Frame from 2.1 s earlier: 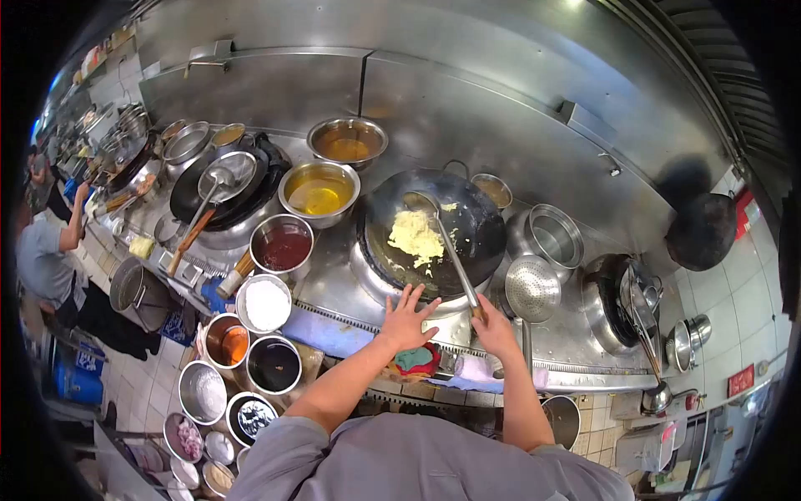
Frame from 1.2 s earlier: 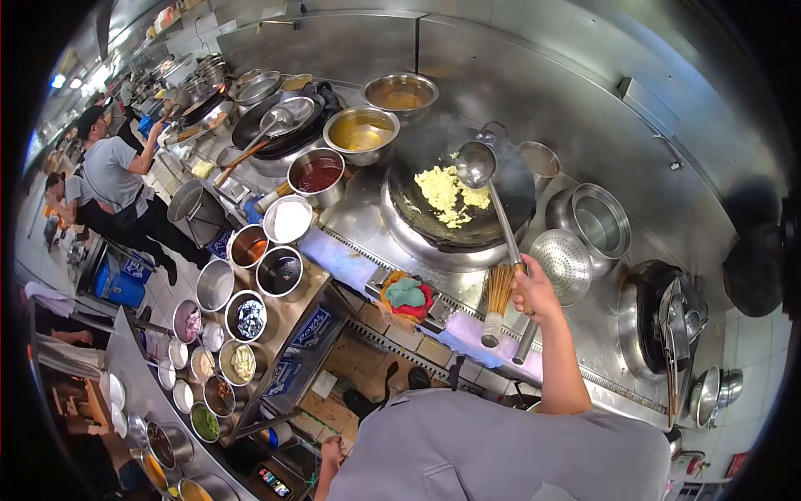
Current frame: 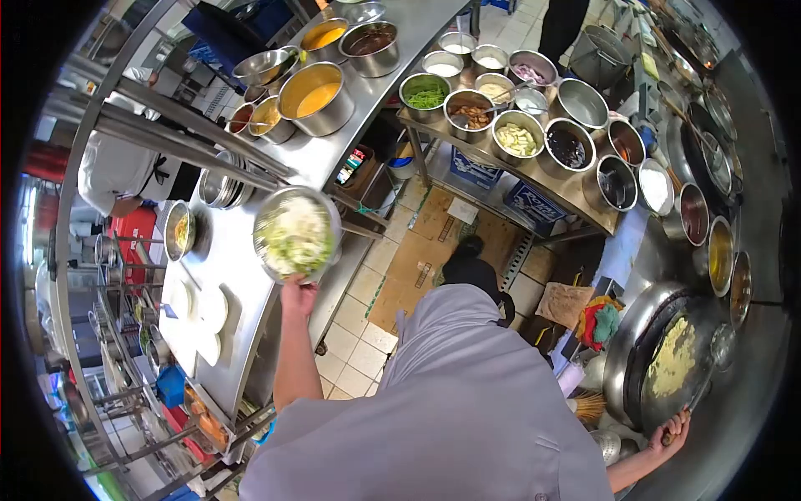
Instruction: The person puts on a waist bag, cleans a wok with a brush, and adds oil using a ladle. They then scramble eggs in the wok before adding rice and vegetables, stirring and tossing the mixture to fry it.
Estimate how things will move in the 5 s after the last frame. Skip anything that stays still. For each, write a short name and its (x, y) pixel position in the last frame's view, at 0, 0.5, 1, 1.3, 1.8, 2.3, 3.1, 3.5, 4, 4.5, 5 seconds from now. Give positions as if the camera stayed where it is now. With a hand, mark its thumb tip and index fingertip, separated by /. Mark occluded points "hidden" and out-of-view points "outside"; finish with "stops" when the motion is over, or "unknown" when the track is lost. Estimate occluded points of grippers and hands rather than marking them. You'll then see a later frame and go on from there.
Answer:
long steel ladle with wooden grip: (698, 391) (675, 406) (664, 426) (644, 433) (688, 456) (681, 444) (666, 432) (671, 406) (690, 401) (661, 396) (672, 390)
steel bowl for rice and vegetables: (297, 234) (663, 240) (735, 369) (722, 380) (733, 311) (313, 210) hidden hidden hidden hidden hidden
left hand: (300, 272)/(301, 266) (600, 207)/(606, 202) (721, 326)/(740, 333) (707, 347)/(727, 352) (701, 268)/(707, 255) (299, 217)/(303, 207) (517, 288)/(514, 284) (517, 349)/(530, 340) (622, 391)/(620, 388) (649, 364)/(647, 359) (649, 360)/(650, 362)
right hand: (687, 418)/(686, 404) (623, 430)/(629, 423) (613, 427)/(613, 430) (591, 429)/(592, 443) (624, 471)/(637, 477) (627, 468)/(634, 465) (622, 460)/(636, 457) (625, 444)/(639, 440) (643, 424)/(658, 426) (611, 420)/(626, 424) (629, 407)/(641, 410)

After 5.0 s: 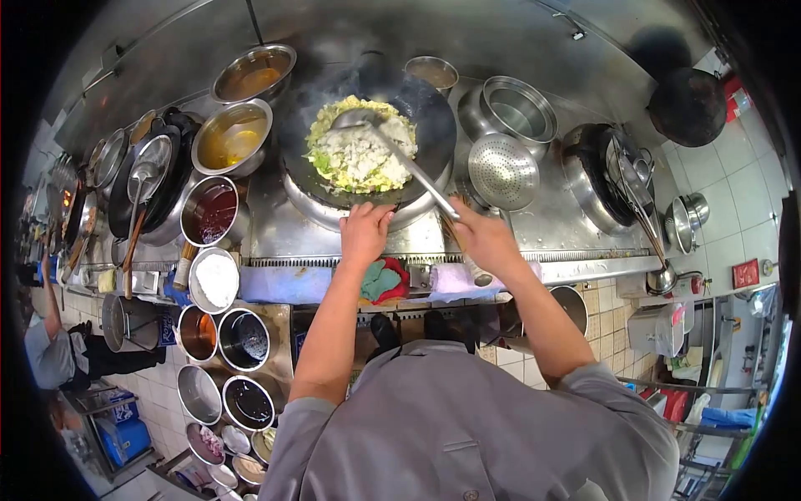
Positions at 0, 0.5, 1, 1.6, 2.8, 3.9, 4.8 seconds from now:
long steel ladle with wooden grip: (413, 169) (401, 184) (412, 160) (436, 194) (487, 184) (514, 181) (585, 179)
left hand: (391, 217)/(391, 210) (390, 216)/(390, 210) (389, 216)/(388, 210) (386, 215)/(386, 211) (370, 444)/(360, 440) unknown
right hand: (459, 233)/(454, 207) (449, 240)/(446, 211) (445, 220)/(441, 191) (492, 252)/(484, 224) (521, 229)/(500, 216) (528, 224)/(512, 209) (589, 243)/(580, 229)

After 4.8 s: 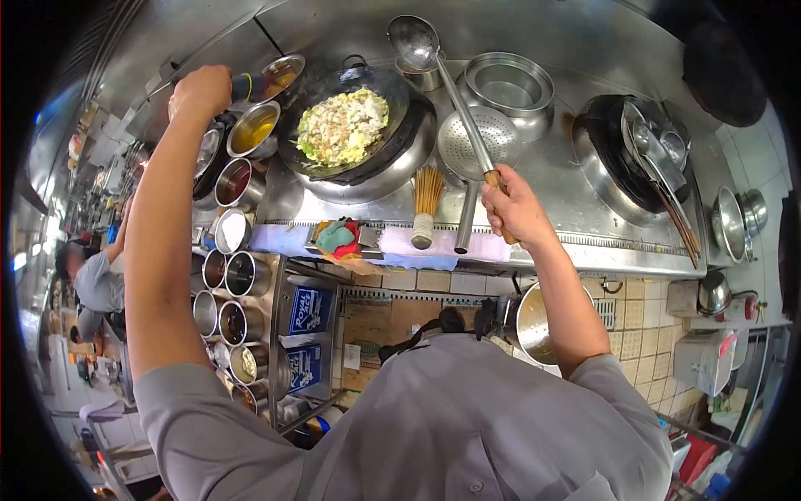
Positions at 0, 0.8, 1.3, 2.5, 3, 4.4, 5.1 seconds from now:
black wok: (344, 123) (344, 123) (344, 123) (344, 123) (344, 141) (321, 143) (340, 124)
long steel ladle with wooden grip: (463, 115) (361, 145) (366, 135) (350, 120) (359, 153) (287, 205) (381, 169)
sauce bottle with red nozzle: (238, 88) (129, 254) hidden hidden hidden hidden hidden
left hand: (223, 96)/(224, 88) (128, 255)/(129, 246) unknown
right hand: (481, 189)/(481, 176) (396, 165)/(378, 147) (407, 164)/(392, 144) (355, 144)/(357, 145) (375, 191)/(378, 168) (310, 274)/(309, 236) (418, 228)/(420, 200)

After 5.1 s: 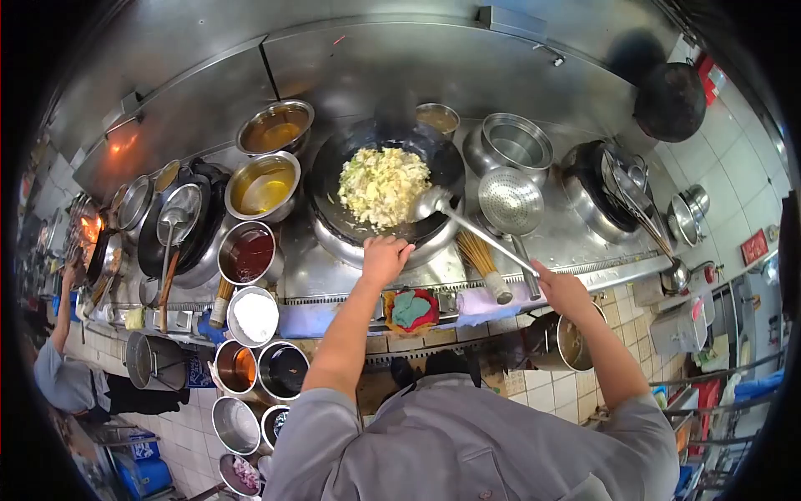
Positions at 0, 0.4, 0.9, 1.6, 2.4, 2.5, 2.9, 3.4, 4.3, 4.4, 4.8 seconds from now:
black wok: (387, 184) (388, 181) (389, 182) (387, 208) (390, 211) (389, 211) (387, 182) stops
long steel ladle with wooden grip: (482, 234) (433, 236) (417, 230) (428, 221) (426, 222) (433, 226) (422, 195) (400, 144) (416, 118) (415, 114) (420, 134)
left hand: (414, 249)/(404, 252) (402, 246)/(397, 246) (410, 247)/(402, 249) (432, 298)/(422, 302) (436, 297)/(425, 302) (438, 298)/(426, 301) (413, 254)/(407, 246) (408, 262)/(411, 240) (408, 252)/(411, 242) (409, 252)/(411, 243) unknown
right hand: (534, 284)/(530, 260) (483, 279)/(477, 258) (461, 271)/(458, 251) (482, 279)/(473, 254) (492, 278)/(480, 257) (492, 283)/(485, 261) (451, 159)/(459, 173) (404, 66)/(411, 86) (427, 44)/(426, 54) (429, 50)/(428, 61) unknown

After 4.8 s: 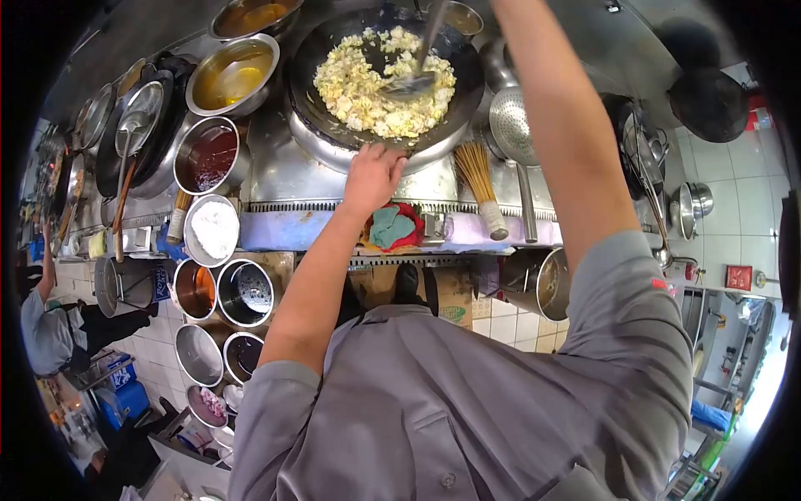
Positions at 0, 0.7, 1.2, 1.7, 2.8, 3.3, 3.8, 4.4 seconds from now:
long steel ladle with wooden grip: (450, 25) (460, 84) (478, 31) (439, 27) (424, 5) (431, 6) (390, 27) (447, 96)

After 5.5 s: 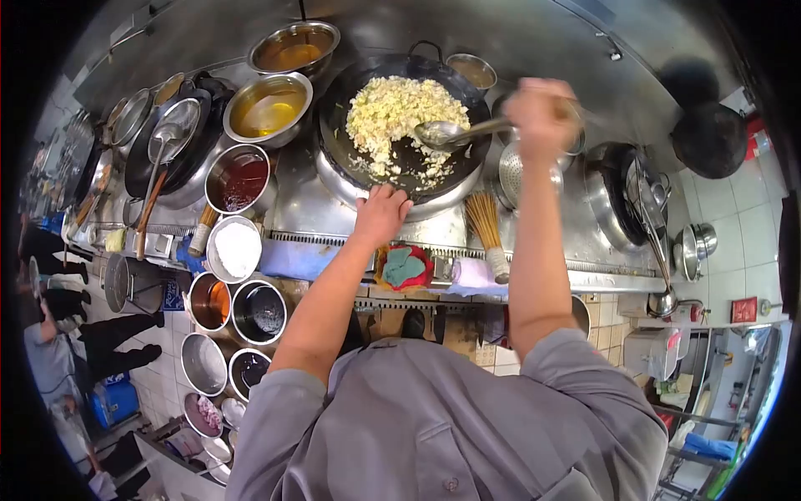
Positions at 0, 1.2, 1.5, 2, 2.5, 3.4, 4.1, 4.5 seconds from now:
black wok: (403, 129) (405, 120) (410, 126) (413, 135) (403, 149) (397, 138) (406, 123) (404, 125)
long steel ladle with wooden grip: (482, 128) (447, 78) (454, 70) (484, 117) (454, 129) (425, 133) (455, 68) (417, 71)
right hand: (528, 78)/(531, 105) (446, 1)/(458, 15) outside (494, 52)/(506, 78) (482, 77)/(496, 108) (444, 92)/(456, 116) outside/(480, 7) outside/(452, 19)

